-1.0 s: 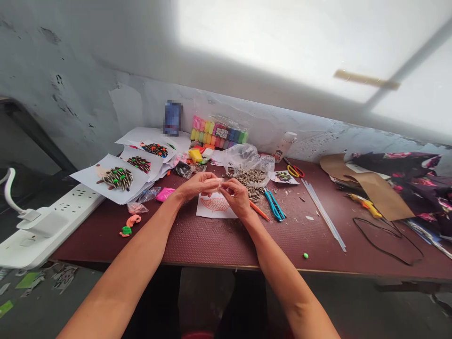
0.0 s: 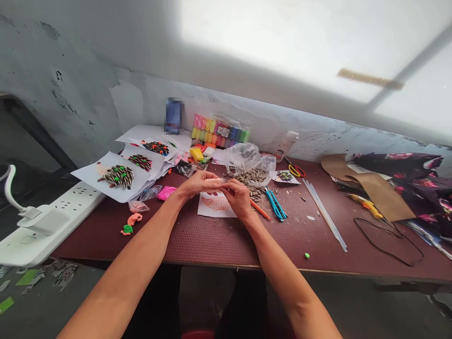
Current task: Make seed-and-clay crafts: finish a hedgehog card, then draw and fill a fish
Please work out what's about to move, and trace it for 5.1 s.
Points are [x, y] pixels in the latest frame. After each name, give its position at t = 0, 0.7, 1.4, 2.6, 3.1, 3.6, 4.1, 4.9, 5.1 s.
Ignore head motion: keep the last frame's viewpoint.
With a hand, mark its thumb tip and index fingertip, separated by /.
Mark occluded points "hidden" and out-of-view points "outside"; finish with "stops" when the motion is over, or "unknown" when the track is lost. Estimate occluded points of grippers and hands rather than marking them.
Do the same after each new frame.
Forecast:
white card with hedgehog drawing: [218, 204] [218, 204] [218, 204] [217, 200] stops
small piece of peach clay: [221, 185] [221, 187] [230, 178] [218, 190] [212, 198] [206, 202] [210, 197] [210, 204] [210, 204]
left hand: [225, 185]/[221, 184] [224, 186]/[219, 184] [204, 177]/[202, 177] [206, 187]/[209, 189] [206, 189]/[209, 190] [207, 189]/[209, 190] [206, 189]/[210, 190] [203, 192]/[208, 193] [204, 193]/[207, 195]
right hand: [220, 186]/[218, 189] [219, 188]/[220, 191] [229, 179]/[228, 179] [218, 190]/[217, 191] [214, 197]/[213, 199] [209, 200]/[210, 203] [214, 195]/[213, 198] [226, 201]/[221, 199] [228, 199]/[222, 198]

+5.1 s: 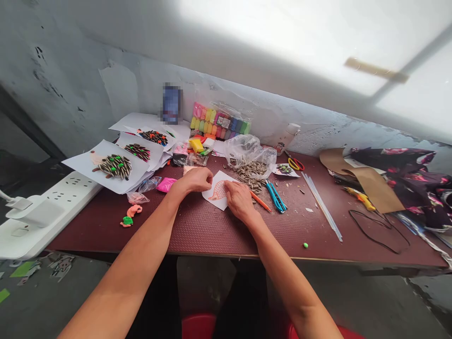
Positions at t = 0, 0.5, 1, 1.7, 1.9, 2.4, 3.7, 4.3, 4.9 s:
left hand: [205, 185]/[208, 187] [216, 178]/[224, 175] [217, 175]/[219, 174] [211, 170]/[216, 166] [212, 172]/[216, 173] [208, 180]/[214, 178] [208, 190]/[214, 180] stops
right hand: [229, 191]/[223, 190] [227, 191]/[219, 188] [236, 189]/[227, 185] [227, 194]/[220, 196] [224, 196]/[217, 197] [222, 195]/[217, 196] [224, 193]/[219, 193] [218, 197]/[216, 199] [218, 199]/[211, 199]

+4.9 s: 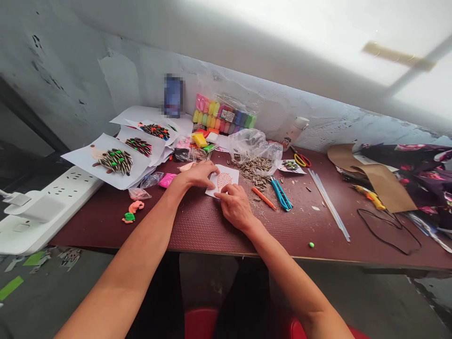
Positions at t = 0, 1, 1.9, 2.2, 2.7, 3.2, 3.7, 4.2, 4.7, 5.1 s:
right hand: [221, 196]/[214, 196] [225, 194]/[217, 194] [223, 195]/[217, 195] [225, 193]/[221, 196] [224, 194]/[223, 196] [224, 196]/[223, 198] [224, 195]/[223, 197] [224, 195]/[222, 196] [222, 197]/[220, 197] [223, 197]/[218, 196]

